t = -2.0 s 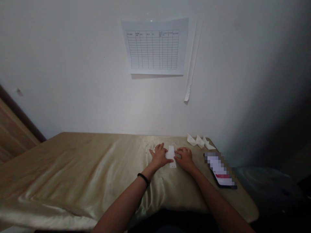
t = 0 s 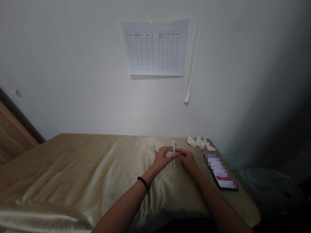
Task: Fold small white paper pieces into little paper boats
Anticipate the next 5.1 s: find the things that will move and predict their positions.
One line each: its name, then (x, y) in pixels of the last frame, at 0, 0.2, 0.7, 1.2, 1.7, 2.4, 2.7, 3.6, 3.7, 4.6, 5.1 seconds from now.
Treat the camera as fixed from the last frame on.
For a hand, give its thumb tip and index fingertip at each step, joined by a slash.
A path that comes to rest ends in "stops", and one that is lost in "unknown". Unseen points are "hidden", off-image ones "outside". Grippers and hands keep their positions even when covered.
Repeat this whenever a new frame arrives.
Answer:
small white folded paper: (174, 155) (174, 155) (174, 155) (176, 154) (174, 153) (174, 153) (174, 153) (174, 153) (174, 153) (174, 155) (170, 161)
left hand: (175, 156)/(173, 152) (175, 156)/(173, 152) (174, 156)/(173, 151) (171, 156)/(173, 149) (170, 153)/(170, 153) (168, 153)/(169, 150) (166, 153)/(169, 151) (167, 152)/(169, 150) (167, 152)/(169, 150) (168, 153)/(169, 154) (169, 150)/(170, 152)
right hand: (175, 153)/(174, 150) (175, 154)/(174, 150) (175, 154)/(174, 150) (180, 153)/(178, 148) (179, 152)/(177, 149) (181, 153)/(179, 150) (182, 151)/(179, 149) (180, 152)/(179, 148) (180, 153)/(178, 150) (180, 153)/(179, 153) (176, 157)/(174, 155)

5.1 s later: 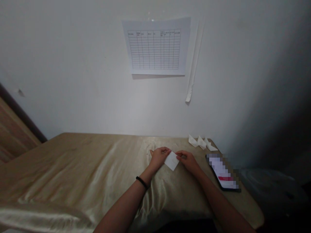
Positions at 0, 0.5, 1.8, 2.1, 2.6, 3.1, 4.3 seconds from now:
small white folded paper: (172, 161) (171, 161) (176, 152) (177, 153) (175, 153) (174, 154) (173, 155)
left hand: (170, 150)/(171, 152) (168, 150)/(170, 153) (176, 161)/(173, 150) (175, 160)/(174, 154) (173, 158)/(170, 145) (173, 159)/(170, 145) (174, 163)/(173, 156)
right hand: (178, 157)/(175, 154) (177, 157)/(175, 154) (180, 154)/(179, 154) (180, 154)/(181, 155) (181, 154)/(180, 150) (181, 154)/(180, 153) (179, 158)/(177, 155)

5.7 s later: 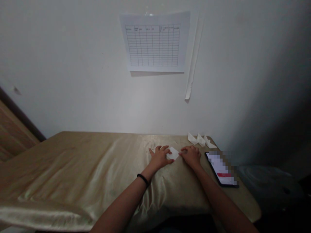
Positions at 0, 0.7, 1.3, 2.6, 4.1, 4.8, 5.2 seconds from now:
left hand: (174, 162)/(171, 155) (174, 161)/(171, 154) (169, 156)/(170, 152) stops
right hand: (180, 154)/(182, 151) (181, 153)/(180, 152) (178, 156)/(178, 157) (178, 150)/(177, 151) (179, 158)/(181, 160) (178, 149)/(178, 150) (179, 151)/(176, 147)

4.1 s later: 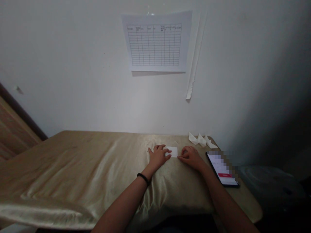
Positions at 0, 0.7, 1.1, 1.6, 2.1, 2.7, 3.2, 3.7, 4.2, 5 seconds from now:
right hand: (179, 157)/(181, 160) (178, 149)/(179, 150) (179, 151)/(177, 147) (180, 155)/(180, 156) (179, 155)/(176, 151) (178, 156)/(177, 157) (176, 154)/(175, 155) (173, 151)/(172, 150) (175, 153)/(175, 154) (178, 157)/(177, 156)

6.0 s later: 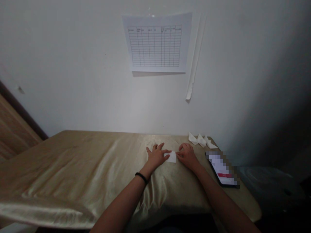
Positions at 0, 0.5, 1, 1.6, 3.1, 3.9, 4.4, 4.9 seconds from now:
right hand: (177, 155)/(176, 156) (177, 162)/(176, 164) (178, 155)/(176, 155) (177, 157)/(177, 159) (179, 154)/(178, 153) (179, 156)/(178, 154) (174, 161)/(178, 153) (179, 155)/(178, 152)

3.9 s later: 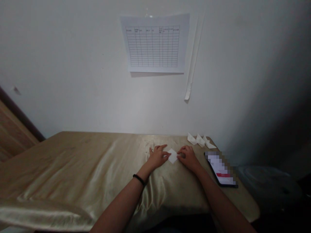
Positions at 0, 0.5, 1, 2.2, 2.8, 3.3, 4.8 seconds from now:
right hand: (178, 157)/(177, 154) (173, 161)/(177, 154) (178, 156)/(177, 153) (181, 155)/(182, 159) (178, 153)/(180, 157) (177, 153)/(175, 148) (177, 158)/(173, 154)

